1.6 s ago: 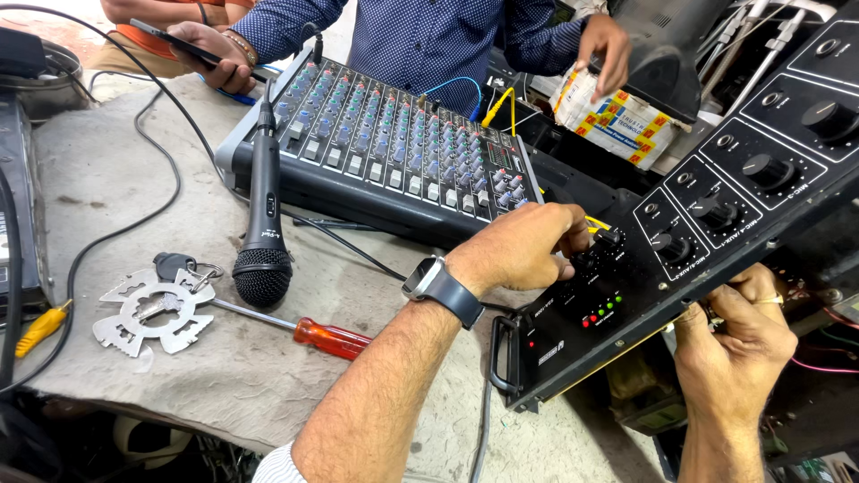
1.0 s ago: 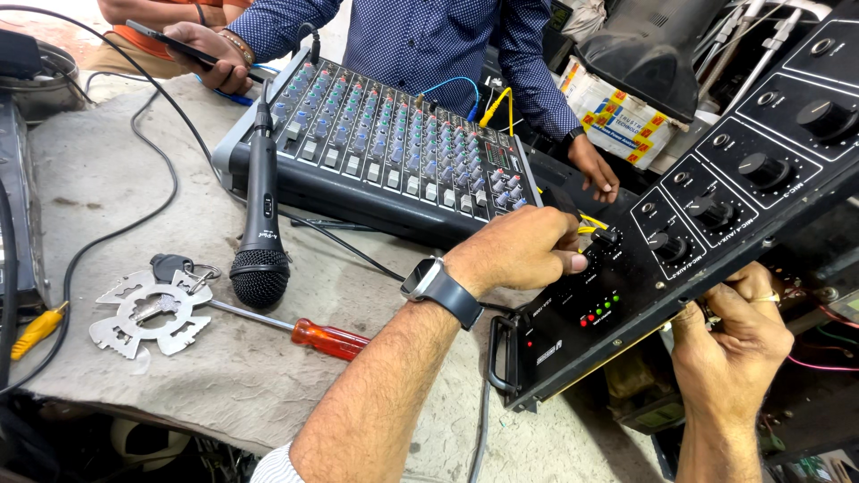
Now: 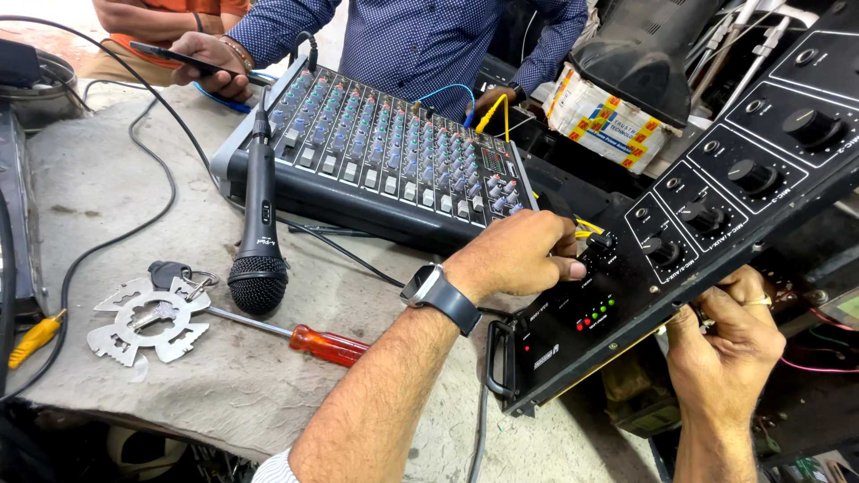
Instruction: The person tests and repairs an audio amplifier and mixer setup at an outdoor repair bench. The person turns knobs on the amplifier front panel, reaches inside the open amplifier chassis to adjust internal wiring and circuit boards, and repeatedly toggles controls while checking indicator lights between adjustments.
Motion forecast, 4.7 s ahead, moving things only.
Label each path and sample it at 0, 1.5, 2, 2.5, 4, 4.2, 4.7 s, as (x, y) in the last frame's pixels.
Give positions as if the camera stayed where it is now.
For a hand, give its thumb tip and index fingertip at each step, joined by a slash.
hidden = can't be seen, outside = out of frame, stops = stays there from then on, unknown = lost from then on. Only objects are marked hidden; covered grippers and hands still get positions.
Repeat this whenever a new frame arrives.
small black amplifier knob: hidden hidden hidden hidden (553, 288) (552, 287) (573, 288)
small green circuit board: (615, 360) (614, 360) (615, 359) (613, 359) (612, 359) (613, 360) (636, 352)
left hand: (579, 275)/(564, 257) (612, 229)/(578, 251) (594, 257)/(603, 234) (571, 243)/(611, 229) (550, 303)/(548, 275) (549, 304)/(549, 278) (566, 301)/(556, 279)
right hand: (658, 290)/(672, 277) (659, 291)/(672, 277) (659, 290)/(672, 277) (658, 290)/(670, 278) (662, 292)/(672, 279) (659, 293)/(670, 280) (682, 296)/(695, 278)

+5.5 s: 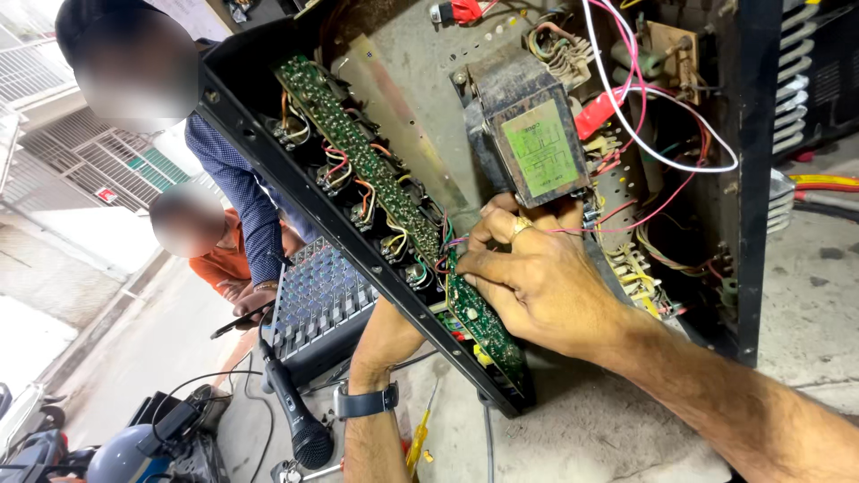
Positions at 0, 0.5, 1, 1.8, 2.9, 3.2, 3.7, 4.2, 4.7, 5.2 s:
left hand: (449, 312)/(442, 273) (440, 311)/(427, 270) (437, 310)/(439, 298) (447, 315)/(447, 294) (446, 318)/(446, 298) stops

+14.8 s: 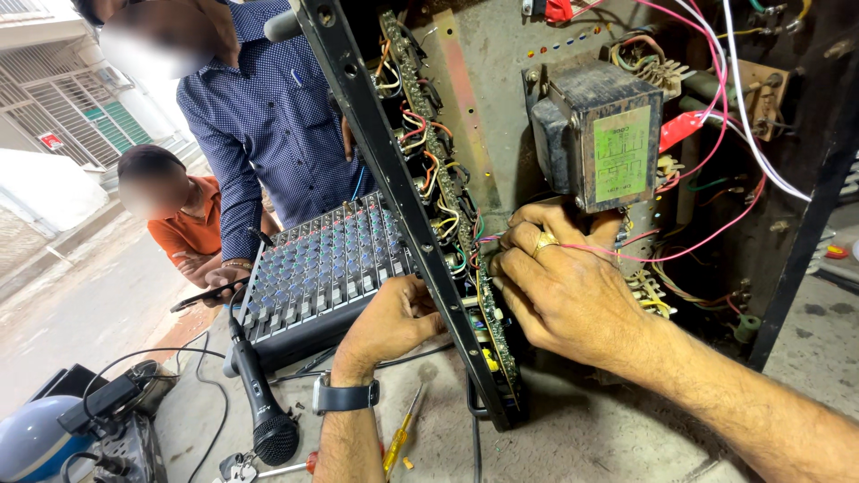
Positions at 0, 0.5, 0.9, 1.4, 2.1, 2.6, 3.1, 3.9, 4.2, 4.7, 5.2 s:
right hand: (506, 287)/(508, 265) (504, 282)/(504, 261) (502, 283)/(501, 260) (505, 283)/(505, 263) (506, 283)/(506, 265) (525, 295)/(521, 278) (522, 305)/(533, 306) (506, 286)/(503, 269) stops

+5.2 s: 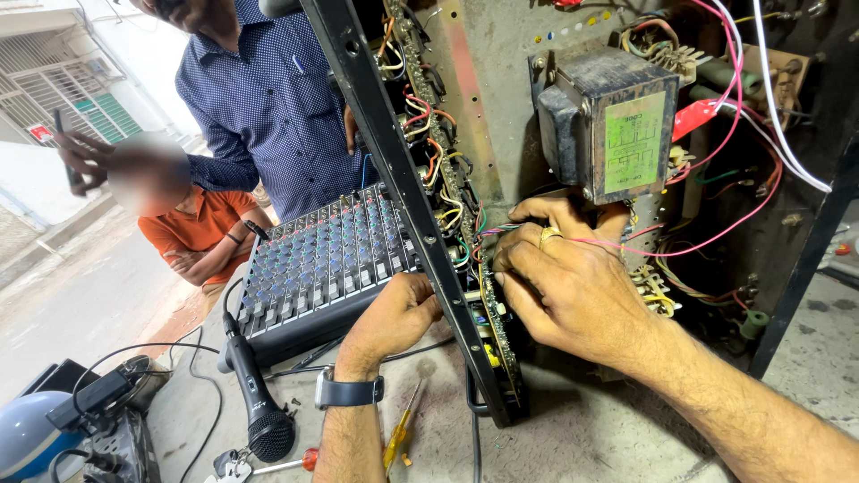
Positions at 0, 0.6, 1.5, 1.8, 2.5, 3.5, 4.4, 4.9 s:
small black amplifier knob: hidden (446, 293) (448, 288) (448, 288) (447, 308) (449, 312) (441, 309) (442, 308)
small green circuit board: (497, 323) (489, 333) (487, 333) (488, 333) (495, 347) (547, 337) (511, 348) (519, 344)
left hand: (442, 302)/(452, 299) (457, 310)/(453, 301) (453, 306)/(456, 298) (455, 304)/(456, 301) (444, 312)/(439, 309) (448, 322)/(442, 304) (439, 316)/(439, 311) (442, 316)/(441, 309)
right hand: (509, 278)/(506, 262) (497, 283)/(504, 267) (493, 284)/(492, 268) (496, 286)/(495, 269) (490, 286)/(496, 283) (539, 279)/(542, 262) (509, 284)/(506, 273) (520, 281)/(516, 270)

